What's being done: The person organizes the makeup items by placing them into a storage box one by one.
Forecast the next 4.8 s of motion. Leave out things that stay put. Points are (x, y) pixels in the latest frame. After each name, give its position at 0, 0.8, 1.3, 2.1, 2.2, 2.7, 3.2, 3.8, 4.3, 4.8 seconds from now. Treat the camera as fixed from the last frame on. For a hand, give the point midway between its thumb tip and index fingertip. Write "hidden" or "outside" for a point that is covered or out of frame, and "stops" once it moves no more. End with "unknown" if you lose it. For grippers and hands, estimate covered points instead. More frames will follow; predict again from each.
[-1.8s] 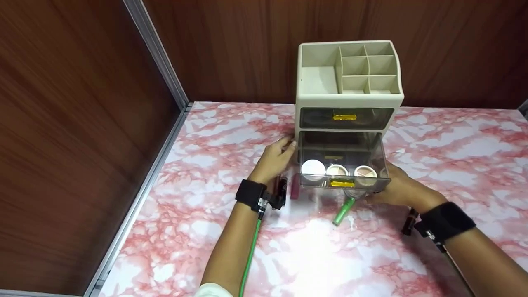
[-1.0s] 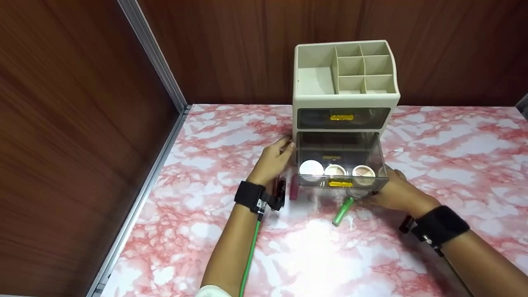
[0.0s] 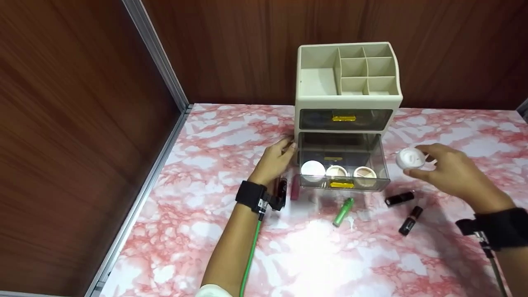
small round white cosmetic jar: (410, 158) (365, 150) (338, 155) (324, 155) (323, 155) (317, 154) (311, 153) (310, 154) (317, 150) (317, 150)
left hand: (300, 137) (300, 137) (301, 137) (301, 138) (300, 138) (301, 137) (301, 138) (301, 137) (296, 136) (291, 146)
right hand: (411, 158) (369, 148) (344, 153) (334, 156) (334, 156) (330, 151) (326, 154) (327, 154) (340, 150) (373, 142)

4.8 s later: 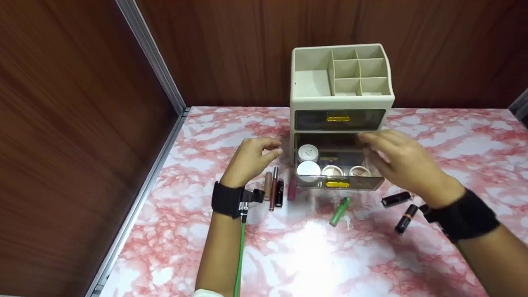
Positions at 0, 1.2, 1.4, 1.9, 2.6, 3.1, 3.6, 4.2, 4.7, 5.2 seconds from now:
clear drawer with gold handle: (337, 163) (337, 164) (336, 164) (336, 163) (336, 159) (336, 154) (335, 151) (333, 146) stops
left hand: (287, 147) (298, 188) (297, 188) (298, 188) (298, 179) (298, 168) (300, 158) (297, 146) stops
right hand: (366, 141) (380, 187) (379, 189) (381, 190) (378, 180) (376, 168) (374, 156) (374, 147) stops

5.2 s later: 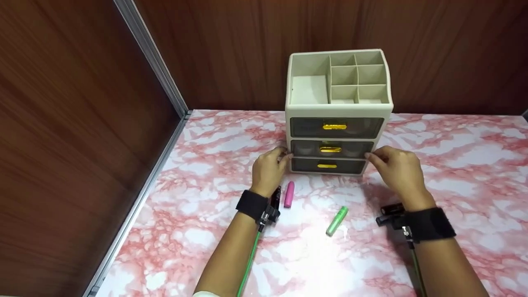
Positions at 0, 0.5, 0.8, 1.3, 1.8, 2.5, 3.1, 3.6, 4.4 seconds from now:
clear drawer with gold handle: (327, 166) (327, 166) (327, 166) (327, 166) (327, 166) (328, 166) (327, 170) (328, 175) (329, 185)
right hand: (374, 153) (373, 153) (372, 155) (363, 155) (350, 160) (334, 165) (334, 172) (335, 181) (338, 197)

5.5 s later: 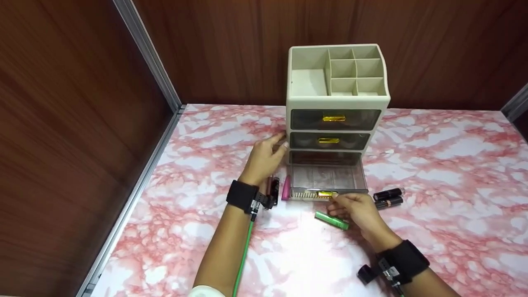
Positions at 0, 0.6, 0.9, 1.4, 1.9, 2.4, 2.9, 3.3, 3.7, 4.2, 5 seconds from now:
red lip gloss with silver cap: hidden hidden hidden hidden hidden (270, 187) (270, 191) (272, 188) (271, 174) (279, 153) (298, 157)
left hand: (291, 135) (290, 136) (288, 136) (287, 135) (289, 135) (275, 142) (276, 167) (276, 167) (271, 155) (278, 137) (308, 153)
right hand: (334, 196) (334, 196) (339, 197) (379, 157) (389, 128) (375, 132) (371, 134) stops

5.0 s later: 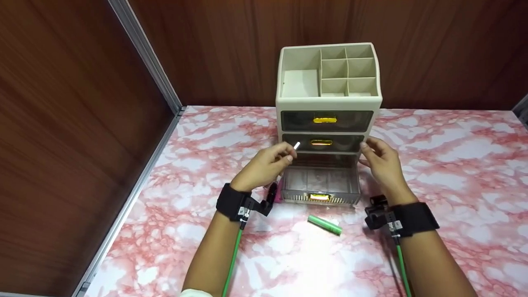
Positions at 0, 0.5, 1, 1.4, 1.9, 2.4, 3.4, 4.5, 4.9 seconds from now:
red lip gloss with silver cap: (286, 159) (297, 174) hidden hidden hidden hidden hidden (288, 177) (288, 177)
left hand: (299, 156) (310, 171) (312, 170) (312, 167) (309, 166) (307, 178) (304, 180) (297, 163) (272, 151)

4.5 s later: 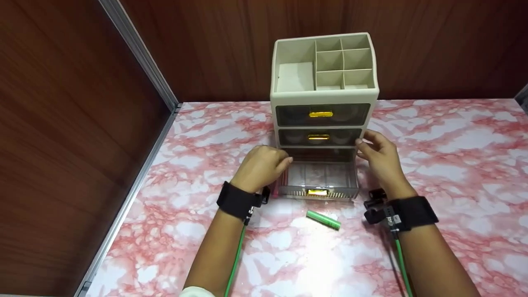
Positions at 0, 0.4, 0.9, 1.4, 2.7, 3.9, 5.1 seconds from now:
beige concealer tube: hidden hidden hidden (244, 180) (255, 165) (261, 161) (291, 158)
left hand: (294, 158) (268, 147) (253, 159) (251, 175) (267, 154) (273, 141) (300, 143)

